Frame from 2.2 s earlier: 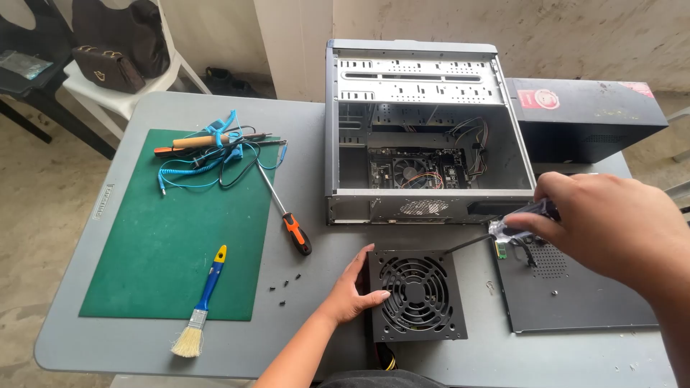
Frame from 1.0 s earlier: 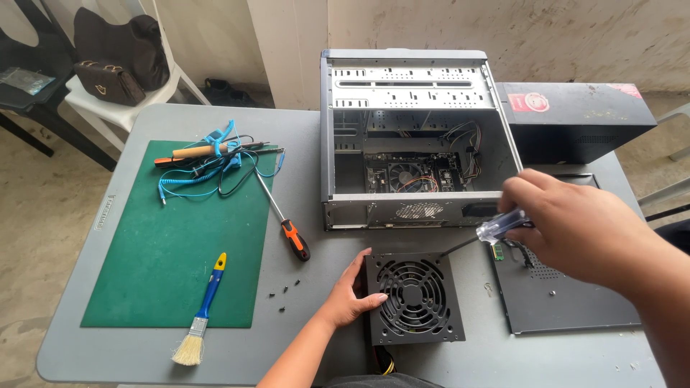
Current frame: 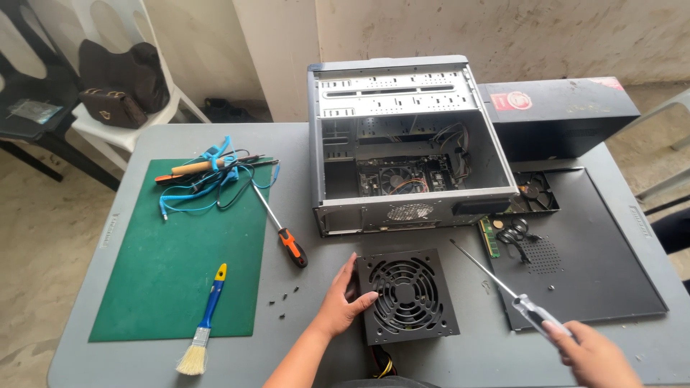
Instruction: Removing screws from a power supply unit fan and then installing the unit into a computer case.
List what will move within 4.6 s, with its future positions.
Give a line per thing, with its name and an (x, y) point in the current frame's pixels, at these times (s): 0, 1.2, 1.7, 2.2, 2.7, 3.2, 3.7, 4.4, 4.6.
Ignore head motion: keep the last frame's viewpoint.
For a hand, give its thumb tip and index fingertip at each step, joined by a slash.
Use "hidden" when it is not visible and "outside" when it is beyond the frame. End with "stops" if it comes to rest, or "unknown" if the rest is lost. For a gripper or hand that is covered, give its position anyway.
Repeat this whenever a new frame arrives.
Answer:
clear-handled screwdriver: (517, 301) (471, 303) stops
orange and black screwdriver: (281, 231) (280, 233) (277, 261) (459, 325) (462, 332) (451, 318) (452, 306) (452, 284) (452, 284)
left hand: (375, 293)/(354, 254) (296, 254)/(280, 240) (285, 281)/(285, 258) (358, 342)/(384, 331) (375, 343)/(355, 304) (371, 343)/(357, 304) stops
right hand: (549, 323)/(560, 352) (503, 328)/(511, 320) (514, 333)/(511, 322) (439, 360)/(446, 320) (460, 332)/(473, 324) (451, 317)/(463, 311) (447, 303)/(451, 304) (444, 281)/(450, 283) (444, 280)/(450, 282)

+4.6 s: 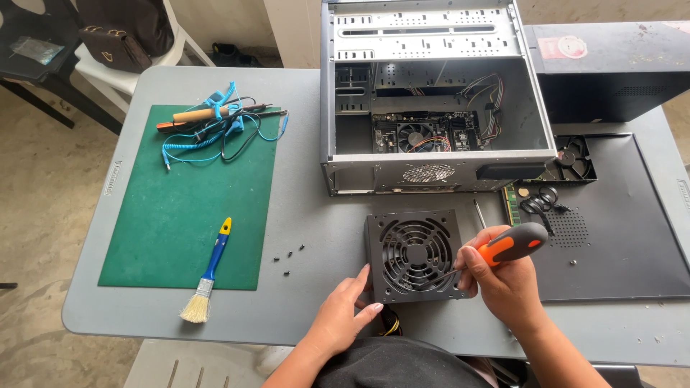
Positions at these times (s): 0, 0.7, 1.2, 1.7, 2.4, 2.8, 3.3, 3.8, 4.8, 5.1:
clear-handled screwdriver: (482, 219) (482, 219) (482, 219) (482, 219) (549, 276) (557, 297) (576, 350) (534, 329) (431, 276) (398, 276)
orange and black screwdriver: (485, 255) (566, 266) (552, 274) (572, 274) (574, 280) stops
small black screw: (276, 260) (276, 260) (276, 260) hidden hidden (376, 301) (382, 319) (386, 313) (381, 290) (374, 289)
left hand: (378, 304)/(368, 266) (297, 281)/(298, 266) (251, 272)/(252, 260) (241, 259)/(244, 265) (300, 266)/(301, 267) (378, 310)/(359, 291) (383, 327)/(364, 301) (384, 325)/(367, 305) (392, 310)/(384, 237) (392, 311)/(383, 236)
right hand: (467, 249)/(474, 251) (554, 263)/(562, 258) (565, 294)/(550, 272) (547, 290)/(542, 275) (566, 303)/(581, 293) unknown

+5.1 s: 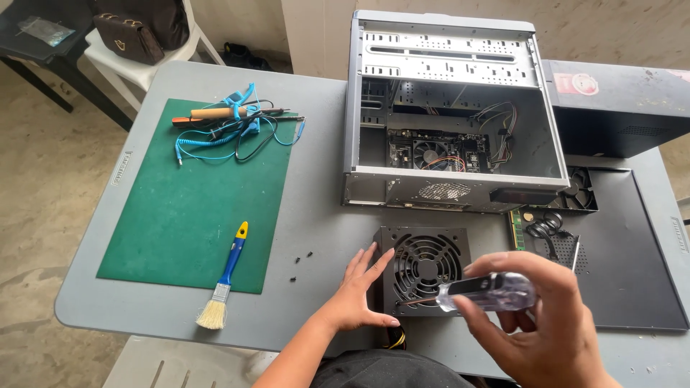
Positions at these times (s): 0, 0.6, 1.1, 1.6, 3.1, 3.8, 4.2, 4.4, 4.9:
clear-handled screwdriver: (458, 296) (445, 301) (436, 304) hidden (403, 282) (390, 283) (384, 284) (398, 278) (406, 275)
orange and black screwdriver: (576, 254) (576, 254) (576, 254) (576, 254) (561, 309) (570, 312) (513, 292) (515, 278) (513, 283)
left hand: (398, 326)/(392, 251) (399, 325)/(391, 251) (398, 323)/(392, 251) (394, 320)/(392, 252) (419, 302)/(406, 255) (399, 293)/(394, 264) (396, 295)/(380, 265) (396, 287)/(397, 258) (391, 273)/(413, 256)
right hand: (456, 310)/(482, 272) (447, 319)/(449, 325) (452, 328)/(440, 310) (433, 322)/(438, 329) (555, 327)/(566, 328) (624, 291)/(616, 300) (535, 291)/(540, 278) (548, 260)/(549, 256) (552, 259)/(548, 268)

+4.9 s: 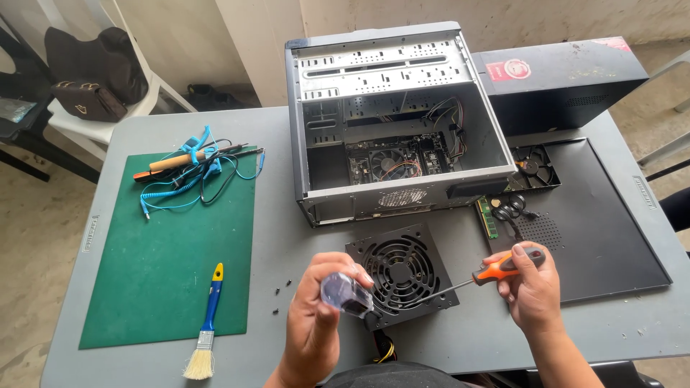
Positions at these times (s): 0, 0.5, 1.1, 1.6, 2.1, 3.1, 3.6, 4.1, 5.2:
clear-handled screwdriver: (351, 300) (349, 281) (406, 286) (414, 280) (388, 273) (395, 314) (402, 325) (394, 317) (380, 331)
orange and black screwdriver: (483, 277) (485, 277) (484, 279) (485, 281) (602, 271) (526, 270) stops
left hand: (325, 305)/(356, 279) (335, 286)/(356, 251) (386, 281)/(428, 280) (398, 276)/(436, 280) (380, 273)/(402, 267) (358, 259)/(367, 229) (353, 256)/(360, 236) stops
right hand: (517, 245)/(517, 254) (516, 245)/(518, 257) (516, 248)/(518, 258) (516, 251)/(518, 260) (666, 273)/(671, 278) (425, 314)/(415, 315) (409, 350)/(442, 325) (456, 319)/(422, 315) (421, 321)/(407, 323)

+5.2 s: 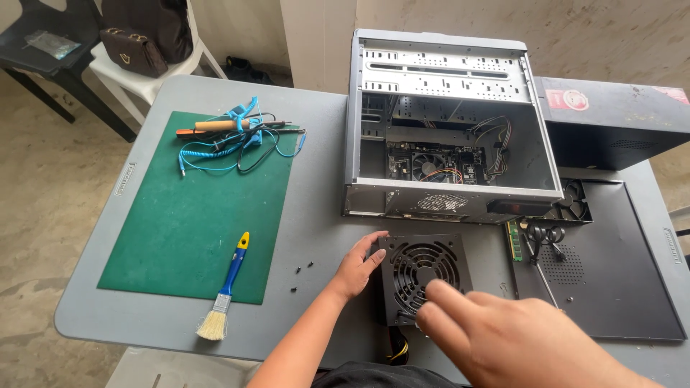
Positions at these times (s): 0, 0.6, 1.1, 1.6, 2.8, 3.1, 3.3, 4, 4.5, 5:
clear-handled screwdriver: (424, 327) (439, 316) (456, 326) (512, 316) (419, 322) (369, 284) (350, 271) (374, 277) stops
orange and black screwdriver: (551, 296) (551, 296) (551, 296) (551, 296) (551, 296) (564, 316) (561, 317) (563, 267) (476, 219) (487, 245)
black power supply unit: (425, 277) (426, 275) (426, 276) (425, 277) (437, 279) stops
left hand: (383, 250)/(387, 234) (384, 250)/(388, 234) (384, 249)/(388, 233) (382, 266)/(381, 235) (442, 330)/(444, 315) (382, 283)/(383, 284) (366, 273)/(360, 271) (396, 281)/(377, 283) stops
right hand: (468, 325)/(454, 324) (483, 316)/(465, 303) (485, 368)/(471, 312) (546, 355)/(555, 326) (464, 379)/(451, 338) (541, 337)/(561, 313) (565, 350)/(577, 343) (612, 273)/(640, 261) (480, 222)/(482, 204) (504, 255)/(513, 238)

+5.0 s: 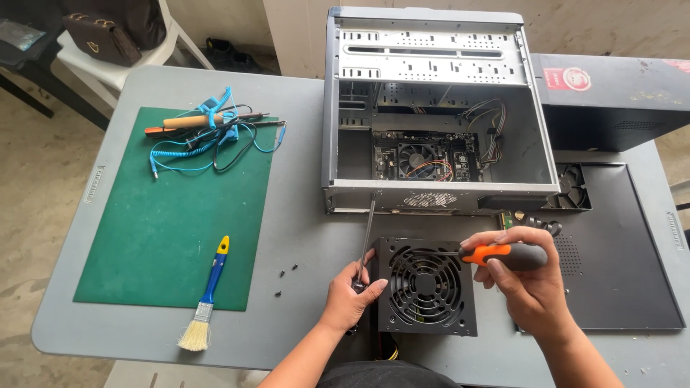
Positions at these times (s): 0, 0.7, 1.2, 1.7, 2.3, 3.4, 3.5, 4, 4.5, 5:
orange and black screwdriver: (472, 255) (617, 331) (635, 373) (573, 353) (573, 356) (551, 346) (549, 344) (546, 336) (564, 341) (555, 345)
right hand: (492, 262)/(503, 244) (681, 351)/outside outside (575, 356)/(597, 333) (577, 363)/(584, 338) (541, 349)/(544, 321) (540, 347)/(543, 319) (534, 336)/(533, 308) (553, 342)/(557, 314) (539, 349)/(541, 324)

